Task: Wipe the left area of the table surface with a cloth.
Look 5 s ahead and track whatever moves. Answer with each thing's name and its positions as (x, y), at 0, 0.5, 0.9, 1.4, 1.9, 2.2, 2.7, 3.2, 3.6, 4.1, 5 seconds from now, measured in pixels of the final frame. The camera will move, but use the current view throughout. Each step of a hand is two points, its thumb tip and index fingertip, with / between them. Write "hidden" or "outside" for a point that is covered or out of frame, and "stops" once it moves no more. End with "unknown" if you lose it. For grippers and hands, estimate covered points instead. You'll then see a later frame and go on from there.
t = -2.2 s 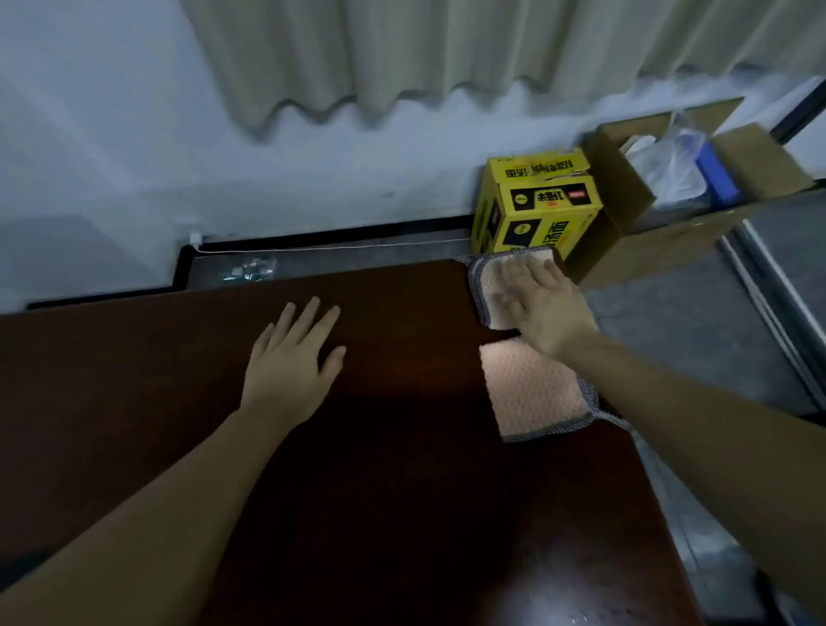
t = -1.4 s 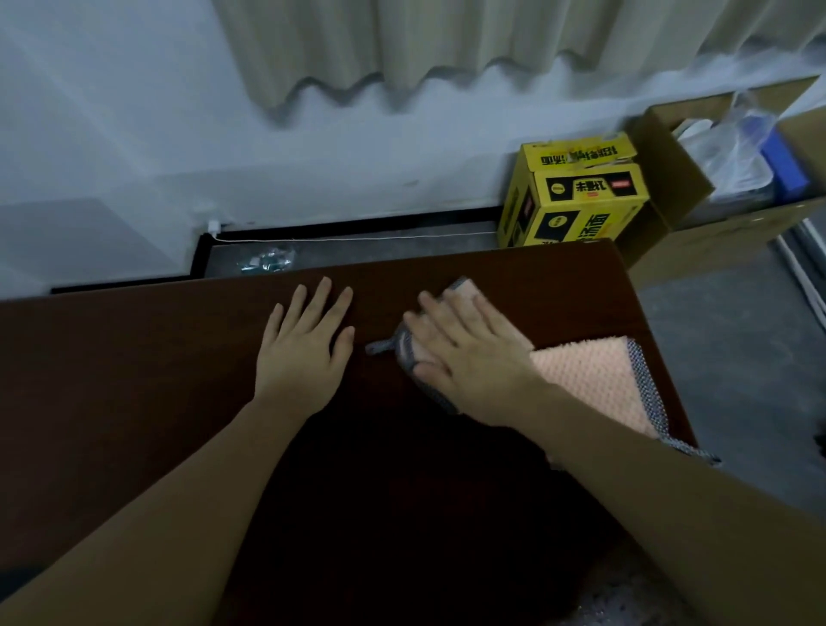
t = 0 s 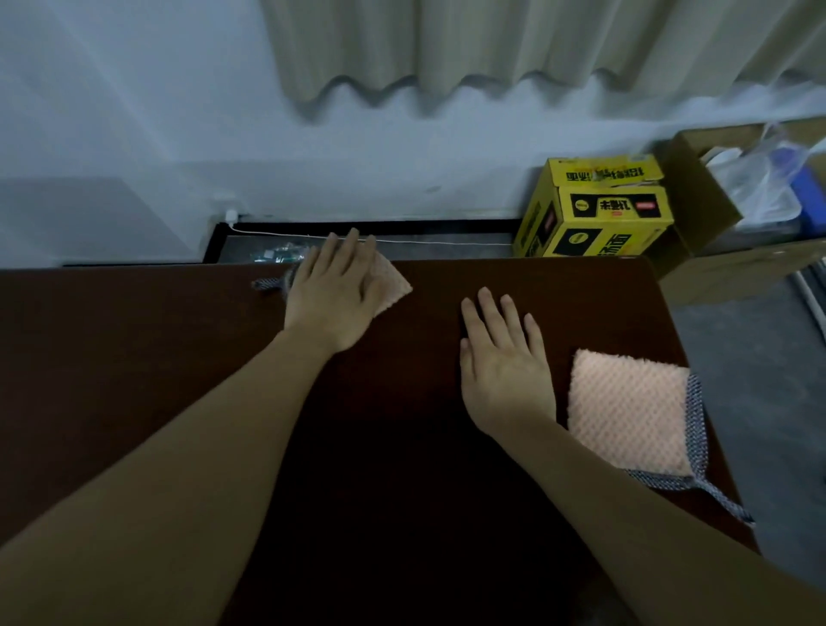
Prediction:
pink cleaning cloth with grey trim: (352, 283) (358, 347) (345, 353) (262, 318) (242, 398) (257, 292) (221, 382) (232, 378) (218, 350) (224, 448) (142, 504)
left hand: (377, 275)/(366, 236) (388, 357)/(400, 302) (375, 355)/(372, 299) (289, 316)/(283, 267) (280, 420)/(303, 356) (284, 292)/(284, 244) (253, 406)/(281, 346) (262, 377)/(260, 319) (248, 342)/(238, 289) (259, 454)/(264, 387) (189, 515)/(208, 437)
right hand: (468, 336)/(471, 297) (467, 340)/(471, 302) (464, 341)/(469, 300) (367, 350)/(379, 305) (367, 352)/(379, 312) (366, 351)/(379, 309) (364, 353)/(379, 311) (365, 351)/(379, 308) (359, 350)/(378, 307) (363, 352)/(375, 311) (355, 357)/(368, 314)

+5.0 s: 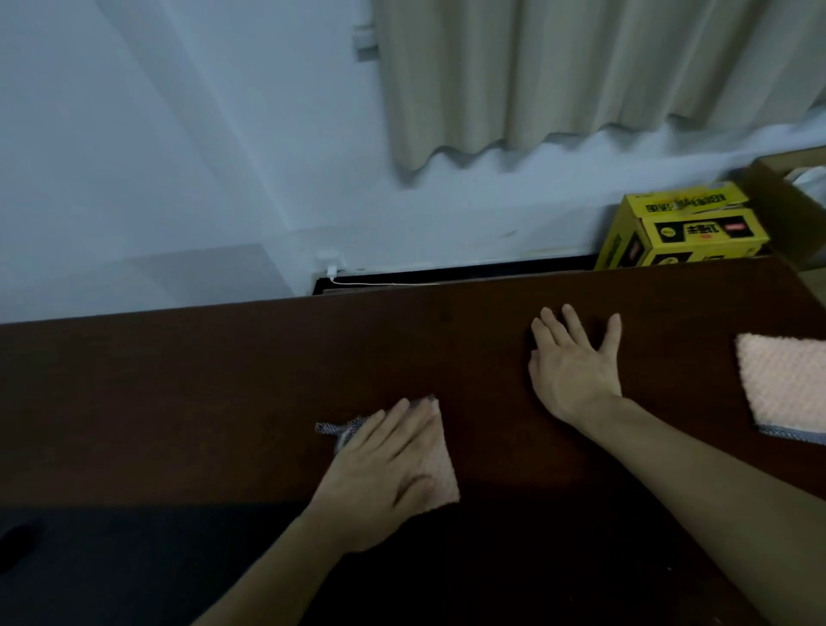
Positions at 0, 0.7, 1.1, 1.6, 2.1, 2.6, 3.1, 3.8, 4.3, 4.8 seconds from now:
pink cleaning cloth with grey trim: (399, 461) (343, 362) (324, 332) (307, 427) (306, 385) (275, 375) (269, 447) (254, 386) (236, 312) (207, 406)
left hand: (436, 471)/(440, 409) (368, 364)/(368, 322) (348, 333)/(347, 295) (334, 438)/(343, 385) (333, 378)/(322, 339) (299, 364)/(287, 329) (299, 457)/(310, 401) (273, 391)/(281, 349) (250, 305)/(249, 284) (228, 417)/(249, 370)
right hand: (534, 349)/(534, 317) (419, 373)/(418, 338) (421, 374)/(421, 339) (418, 374)/(420, 343) (420, 373)/(420, 339) (420, 374)/(421, 338) (418, 375)/(418, 339) (318, 364)/(319, 326) (274, 382)/(291, 347) (275, 383)/(293, 348)

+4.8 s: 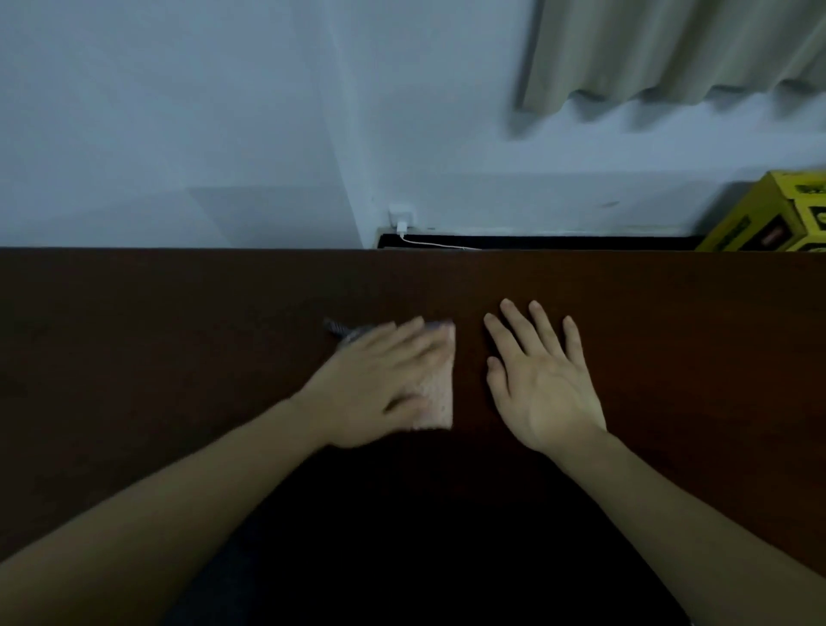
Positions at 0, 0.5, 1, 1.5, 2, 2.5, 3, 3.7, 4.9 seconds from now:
pink cleaning cloth with grey trim: (399, 376) (397, 330) (369, 325) (393, 454) (345, 354) (302, 338) (294, 426) (283, 377) (248, 361)
left hand: (429, 393)/(448, 336) (427, 327)/(415, 280) (400, 324)/(389, 277) (431, 465)/(430, 398) (376, 339)/(351, 301) (333, 331)/(322, 288) (327, 445)/(350, 383) (309, 397)/(335, 348) (281, 359)/(276, 308)
right hand: (493, 356)/(491, 313) (491, 355)/(488, 313) (493, 354)/(492, 311) (491, 355)/(490, 310) (490, 358)/(489, 312) (491, 356)/(490, 311) (407, 347)/(405, 301) (377, 353)/(390, 313) (387, 352)/(393, 309)

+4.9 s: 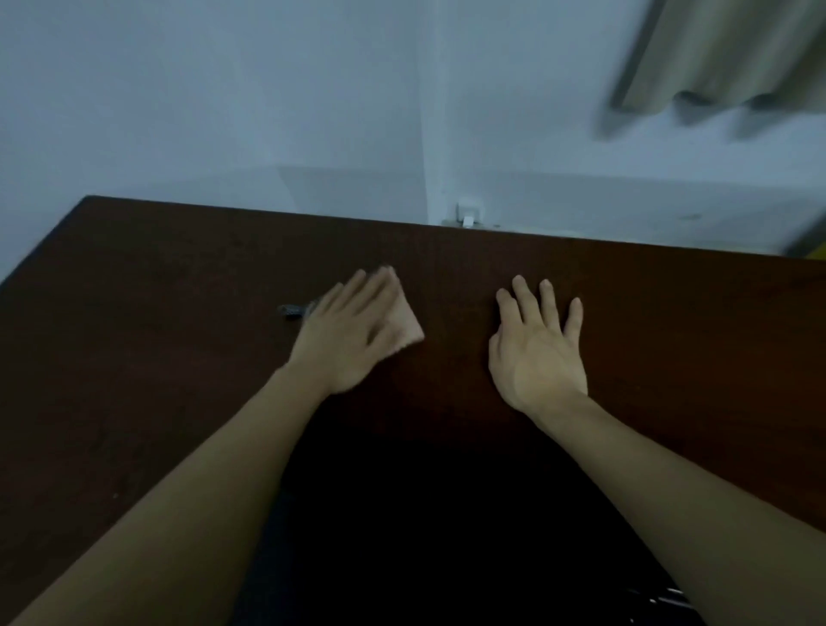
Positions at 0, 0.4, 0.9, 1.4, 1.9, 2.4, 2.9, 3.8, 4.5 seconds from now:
pink cleaning cloth with grey trim: (364, 320) (392, 379) (342, 287) (294, 348) (309, 242) (302, 277) (285, 348) (252, 360) (231, 375)
left hand: (396, 322)/(393, 274) (425, 387)/(424, 332) (369, 283)/(363, 245) (319, 361)/(338, 312) (328, 238)/(330, 207) (323, 290)/(341, 249) (303, 363)/(322, 318) (282, 368)/(288, 316) (260, 390)/(281, 338)
right hand: (499, 326)/(505, 287) (498, 325)/(503, 287) (500, 323)/(502, 287) (383, 311)/(396, 278) (354, 311)/(380, 276) (357, 311)/(384, 278) stops

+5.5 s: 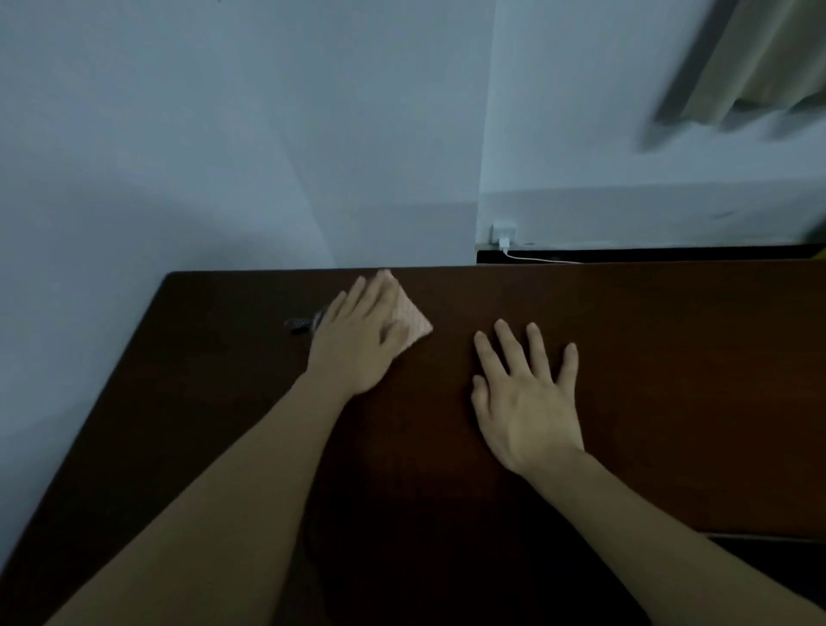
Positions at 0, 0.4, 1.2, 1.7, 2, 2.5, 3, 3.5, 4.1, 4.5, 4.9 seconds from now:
pink cleaning cloth with grey trim: (373, 324) (381, 364) (392, 393) (363, 311) (370, 443) (337, 382) (334, 484) (313, 437) (294, 310) (287, 393) (324, 294)
left hand: (399, 319)/(392, 277) (412, 368)/(415, 320) (425, 398)/(424, 344) (388, 303)/(373, 270) (403, 434)/(385, 379) (366, 366)/(339, 329) (374, 485)/(365, 418) (346, 442)/(346, 384) (316, 304)/(310, 268) (310, 403)/(327, 351) (346, 288)/(342, 256)
right hand: (477, 374)/(482, 328) (476, 377)/(483, 337) (477, 375)/(481, 330) (476, 376)/(482, 330) (478, 377)/(483, 332) (480, 380)/(483, 333) (480, 382)/(481, 336) (434, 394)/(429, 350) (361, 394)/(367, 353) (363, 392)/(388, 349) (364, 389)/(388, 341)

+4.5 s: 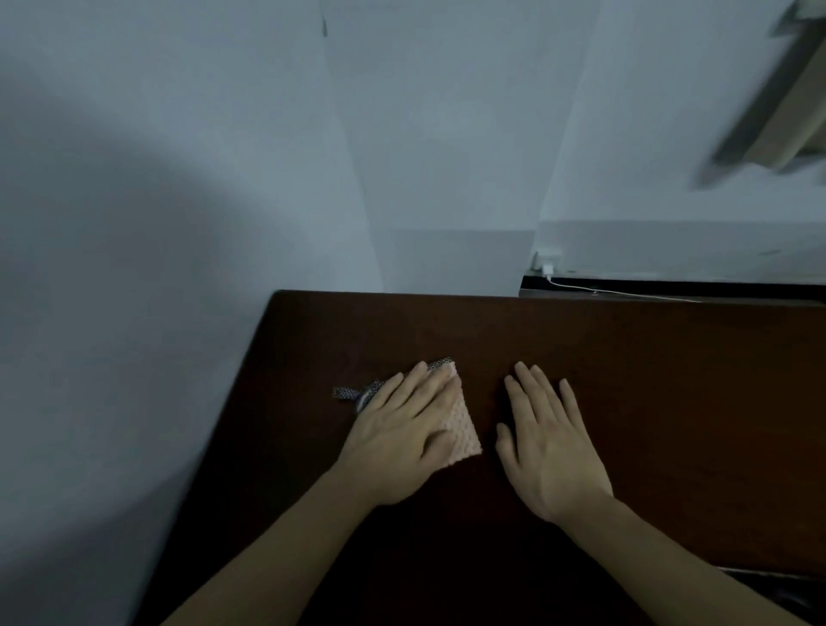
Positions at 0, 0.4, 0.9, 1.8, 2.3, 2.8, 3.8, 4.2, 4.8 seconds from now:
pink cleaning cloth with grey trim: (421, 416) (433, 317) (377, 376) (335, 351) (352, 415) (315, 323) (309, 455) (334, 444) (288, 455)
left hand: (448, 428)/(455, 376) (459, 314)/(449, 281) (403, 379)/(403, 333) (356, 343)/(348, 308) (376, 426)/(384, 379) (338, 317)/(329, 286) (336, 457)/(338, 405) (361, 445)/(358, 394) (208, 622)/(202, 553)
right hand: (501, 419)/(508, 376) (504, 416)/(511, 369) (500, 419)/(510, 372) (434, 394)/(438, 349) (437, 400)/(443, 364) (435, 395)/(438, 350) (434, 395)/(438, 351) (437, 401)/(437, 359) (253, 490)/(246, 432)

